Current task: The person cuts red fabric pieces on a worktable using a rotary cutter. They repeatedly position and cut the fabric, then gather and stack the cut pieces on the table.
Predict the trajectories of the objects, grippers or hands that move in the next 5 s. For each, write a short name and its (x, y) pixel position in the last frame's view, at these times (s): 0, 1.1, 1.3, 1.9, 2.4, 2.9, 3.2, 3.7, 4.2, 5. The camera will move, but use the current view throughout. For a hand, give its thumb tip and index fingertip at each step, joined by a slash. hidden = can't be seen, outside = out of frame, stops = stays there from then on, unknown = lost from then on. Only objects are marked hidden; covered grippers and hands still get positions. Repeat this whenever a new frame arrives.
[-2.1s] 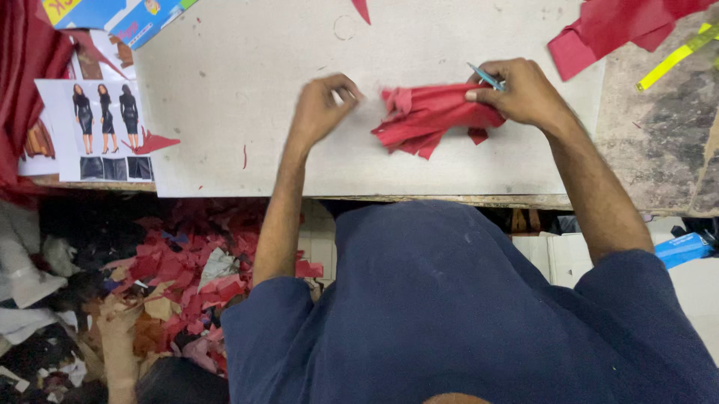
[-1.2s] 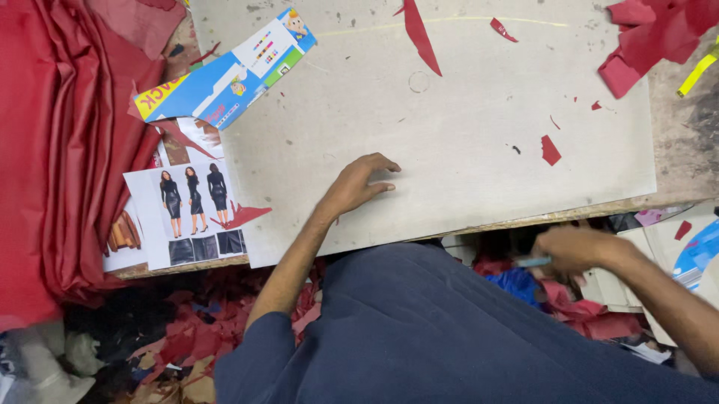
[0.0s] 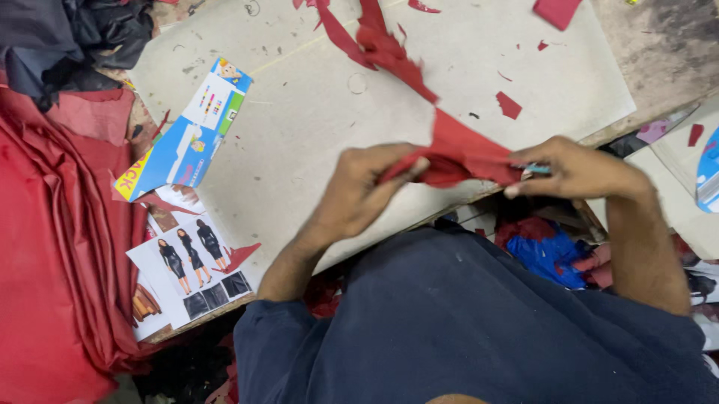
blue cutter knife: (537, 169) (510, 69) (519, 63) (541, 55) (494, 84) (485, 105) (454, 119) (465, 167) (444, 134) (527, 92)
long ragged red fabric strip: (463, 155) (495, 78) (504, 78) (516, 75) (476, 112) (477, 120) (493, 108) (481, 119) stops
left hand: (421, 169)/(426, 156) (367, 139)/(339, 139) (361, 151)/(339, 158) (336, 140)/(331, 136) (326, 178)/(303, 167) (316, 155)/(309, 162) (339, 141)/(329, 117) (446, 107)/(433, 95) (350, 150)/(327, 137) (334, 147)/(325, 148)
right hand: (518, 192)/(507, 179) (497, 79)/(515, 69) (509, 69)/(520, 60) (527, 78)/(535, 67) (486, 101)/(499, 87) (492, 111)/(489, 100) (452, 122)/(454, 106) (464, 172)/(462, 154) (426, 131)/(417, 126) (497, 101)/(490, 96)

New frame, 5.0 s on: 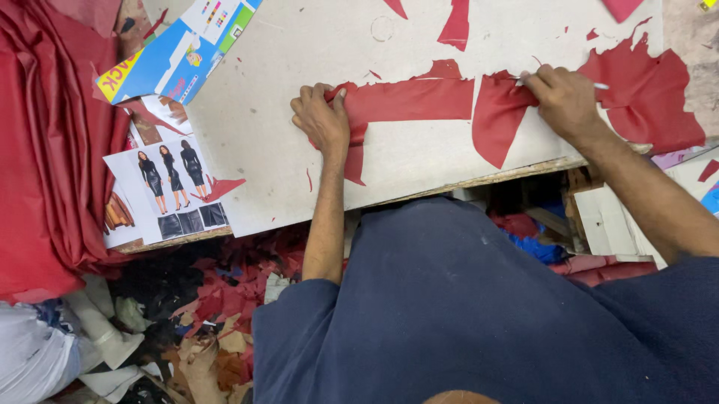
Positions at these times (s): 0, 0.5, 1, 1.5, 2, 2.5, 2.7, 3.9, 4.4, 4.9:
blue cutter knife: (559, 83) (432, 80) (395, 60) (419, 121) (455, 73) (685, 18) (654, 106) (455, 173) (384, 155) (466, 104)
long ragged red fabric strip: (502, 101) (502, 101) (502, 101) (502, 101) (502, 101) (562, 92) (565, 89) (433, 154) hidden hidden
rectangular red fabric piece: (416, 100) (392, 100) (441, 107) (437, 98) (423, 99) hidden hidden hidden hidden hidden
small folded red fabric piece: hidden hidden hidden (360, 126) (347, 125) (414, 151) (414, 151) (375, 191) hidden hidden
thin red fabric ribbon: hidden hidden hidden hidden hidden hidden hidden hidden (403, 62) (419, 81)
left hand: (342, 95)/(333, 94) (343, 96)/(331, 75) (356, 100)/(339, 72) (355, 100)/(336, 72) (325, 98)/(315, 80) (513, 137)/(505, 106) (550, 101)/(536, 86) (414, 182)/(412, 172) (302, 316)/(293, 310) (296, 159)/(286, 146)
right hand: (525, 85)/(520, 79) (422, 92)/(407, 95) (398, 101)/(389, 100) (409, 126)/(396, 120) (447, 88)/(453, 74) (662, 48)/(696, 32) (635, 103)/(667, 97) (454, 182)/(445, 175) (379, 136)/(363, 128) unknown

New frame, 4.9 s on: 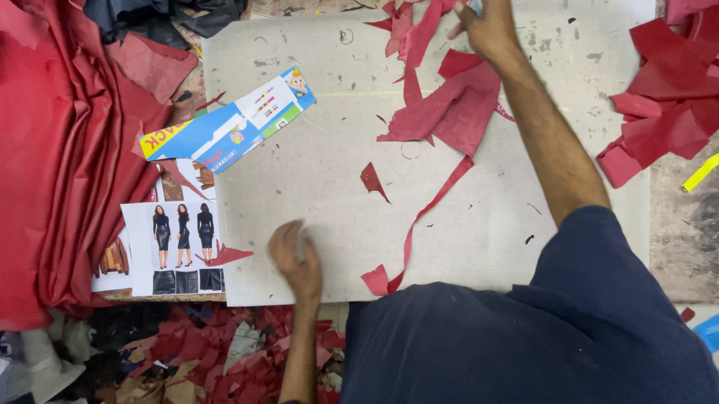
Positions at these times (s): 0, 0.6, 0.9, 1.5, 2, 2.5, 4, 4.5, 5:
blue cutter knife: (473, 220) (573, 183) (576, 190) (551, 210) (551, 258) (574, 242) (495, 136) (465, 280) (440, 250)
triangular red fabric panel: (455, 109) (496, 105) (496, 103) (487, 143) (474, 186) (473, 188) hidden hidden hidden
thin red fabric ribbon: (433, 204) (433, 204) (448, 180) (419, 213) (411, 254) stops
left hand: (305, 235)/(298, 221) (529, 190)/(554, 179) (434, 192)/(417, 172) (379, 228)/(377, 227) (457, 222)/(452, 191) (475, 152)/(484, 114) unknown

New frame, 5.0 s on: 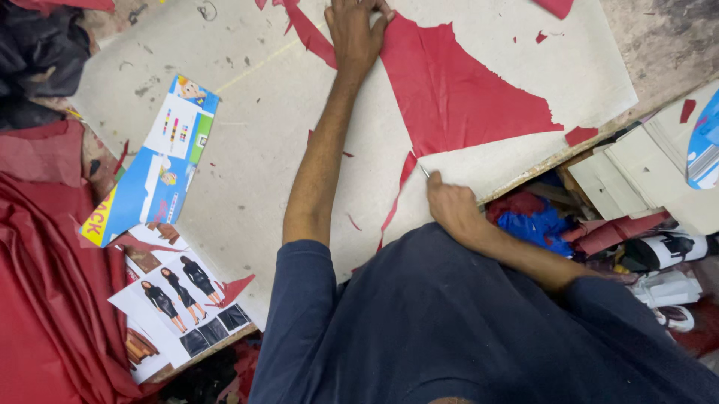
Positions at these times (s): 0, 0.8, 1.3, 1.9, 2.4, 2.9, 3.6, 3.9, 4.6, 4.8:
blue cutter knife: (428, 175) (449, 8) (413, 30) (500, 28) (512, 65) (479, 63) (573, 155) (479, 105) (567, 177) (547, 142)
triangular red fabric panel: hidden (457, 99) (444, 101) (473, 104) (462, 95) (477, 109) (461, 104) (461, 88) (461, 103) (459, 101)
right hand: (437, 185)/(439, 182) (430, 26)/(421, 23) (405, 40)/(412, 21) (514, 41)/(502, 20) (509, 67)/(508, 61) (441, 39)/(443, 28) (561, 160)/(557, 152) (448, 93)/(447, 85) (535, 171)/(522, 157) (526, 143)/(510, 137)

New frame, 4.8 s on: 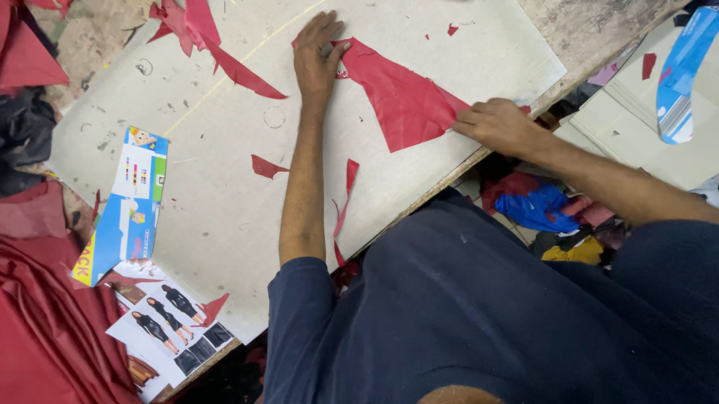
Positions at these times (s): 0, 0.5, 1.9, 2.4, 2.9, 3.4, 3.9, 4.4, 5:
blue cutter knife: (489, 126) (537, 12) (390, 44) outside outside outside stops
triangular red fabric panel: (404, 99) (411, 73) (386, 87) (397, 90) outside hidden hidden hidden hidden
thin red fabric ribbon: (344, 208) (344, 208) (344, 208) (344, 208) (344, 208) (321, 207) hidden hidden hidden
small red fabric triangle: hidden (415, 124) (415, 124) (415, 124) (415, 124) (415, 124) (404, 248) hidden hidden
large tapered red fabric piece: hidden hidden hidden hidden hidden hidden hidden outside (208, 118)
left hand: (348, 42)/(342, 21) (348, 41)/(324, 15) (410, 111)/(399, 110) (411, 109)/(398, 112) (389, 11)/outside (318, 218)/(307, 220) (472, 174)/(475, 158) (340, 237)/(328, 223) (252, 250)/(250, 233)
right hand: (478, 129)/(462, 125) (507, 42)/(496, 45) (371, 66)/(364, 64) (425, 12)/(415, 11) outside (468, 68)/(469, 9) (316, 95)/(286, 76) (186, 14)/outside (296, 204)/(293, 210)

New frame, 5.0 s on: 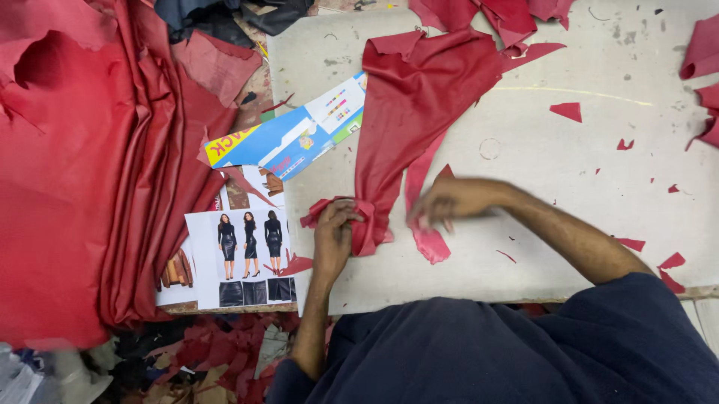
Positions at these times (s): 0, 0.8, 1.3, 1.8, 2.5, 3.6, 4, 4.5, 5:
blue cutter knife: outside outside outside outside hidden outside (712, 189) (572, 211) (563, 208)
large tapered red fabric piece: (410, 101) (468, 139) (632, 354) (543, 213) (546, 214) (553, 213) (539, 207) (546, 215) (542, 218)
left hand: (347, 229)/(360, 215) (365, 156)/(371, 136) (390, 321)/(404, 300) (396, 192)/(385, 193) (329, 208)/(311, 218) (531, 212)/(524, 158) (616, 290)/(622, 240) (517, 222)/(491, 170) (508, 225)/(484, 174)
right hand: (428, 223)/(416, 225) (546, 130)/(563, 106) (715, 339)/(687, 311) (623, 176)/(626, 154) (431, 250)/(457, 187) outside (702, 187)/(701, 177) (538, 207)/(528, 204) (528, 211)/(520, 207)

